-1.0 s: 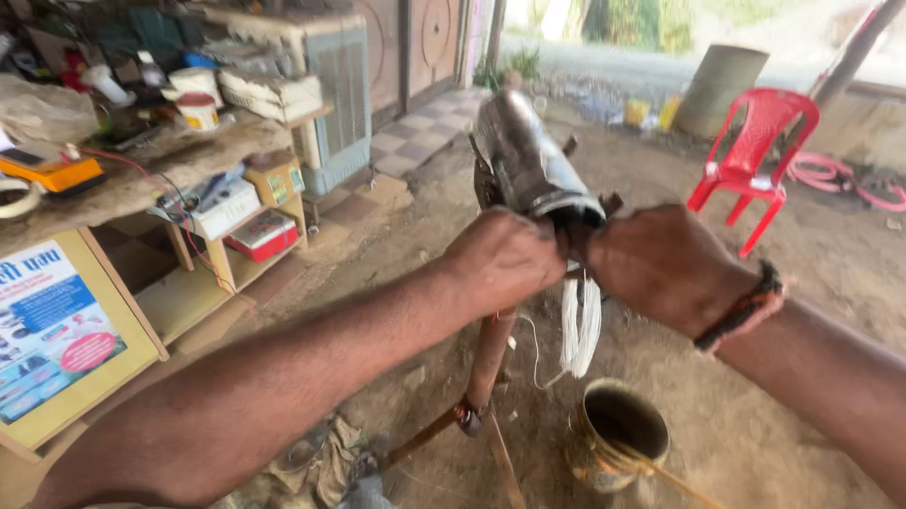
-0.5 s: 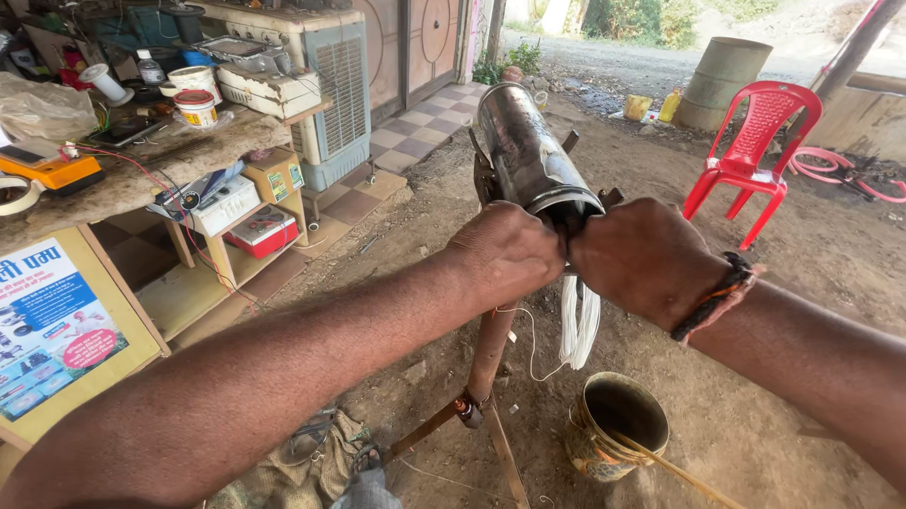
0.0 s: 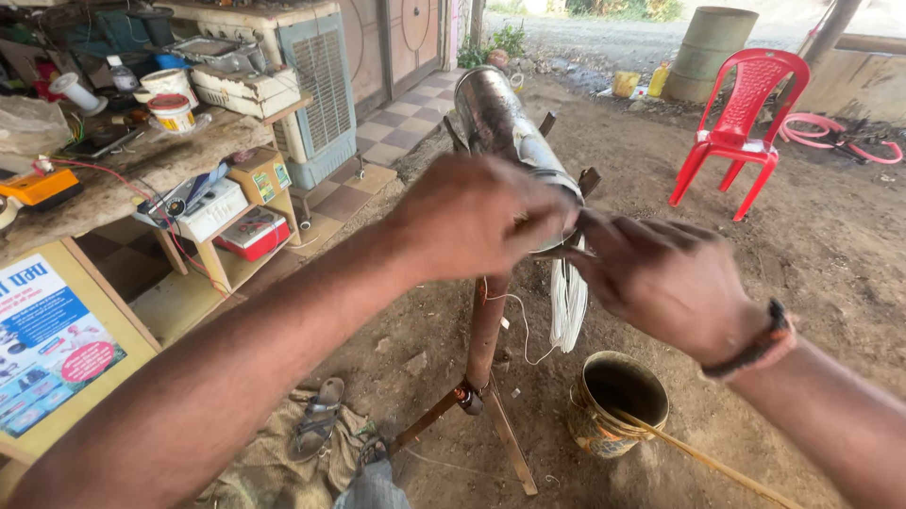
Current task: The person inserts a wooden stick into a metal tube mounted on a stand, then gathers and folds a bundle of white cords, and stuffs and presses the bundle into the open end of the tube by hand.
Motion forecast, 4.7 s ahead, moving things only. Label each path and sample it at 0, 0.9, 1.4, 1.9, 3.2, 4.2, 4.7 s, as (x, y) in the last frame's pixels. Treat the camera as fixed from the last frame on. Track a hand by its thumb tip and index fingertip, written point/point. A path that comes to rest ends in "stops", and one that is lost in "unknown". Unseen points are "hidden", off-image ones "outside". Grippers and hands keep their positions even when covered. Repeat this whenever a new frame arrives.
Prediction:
shiny metal tube: (510, 144) (523, 158) (513, 156) (514, 167) (504, 144) (514, 192) (527, 202)
left hand: (557, 225)/(557, 218) (589, 104)/(574, 165) (585, 108)/(566, 165) (521, 45)/(538, 82) (401, 60)/(433, 99) (593, 385)/(566, 337) (493, 347)/(466, 310)
right hand: (573, 261)/(580, 217) (557, 261)/(536, 220) (543, 223)/(533, 206) (642, 211)/(635, 201) (510, 219)/(504, 187) (602, 212)/(591, 197) (593, 281)/(596, 248)

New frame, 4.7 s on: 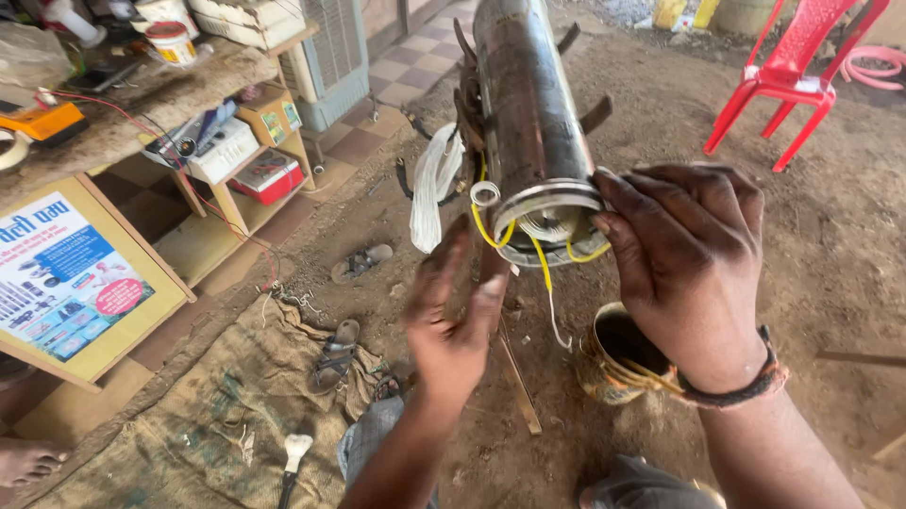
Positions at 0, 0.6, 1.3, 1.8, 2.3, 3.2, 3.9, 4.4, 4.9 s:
shiny metal tube: (529, 120) (526, 86) (528, 98) (540, 89) (535, 137) (508, 151) (536, 81) (526, 68) (519, 61)
left hand: (491, 284)/(462, 244) (510, 182)/(498, 145) (486, 204)/(479, 190) (468, 175)/(480, 150) (420, 192)/(419, 186) (434, 199)/(435, 203) (466, 196)/(463, 180) (517, 191)/(518, 179) (519, 183)/(524, 167)
right hand: (599, 212)/(605, 174) (601, 151)/(605, 138) (583, 197)/(581, 145) (580, 195)/(626, 194) (577, 204)/(583, 198) unknown

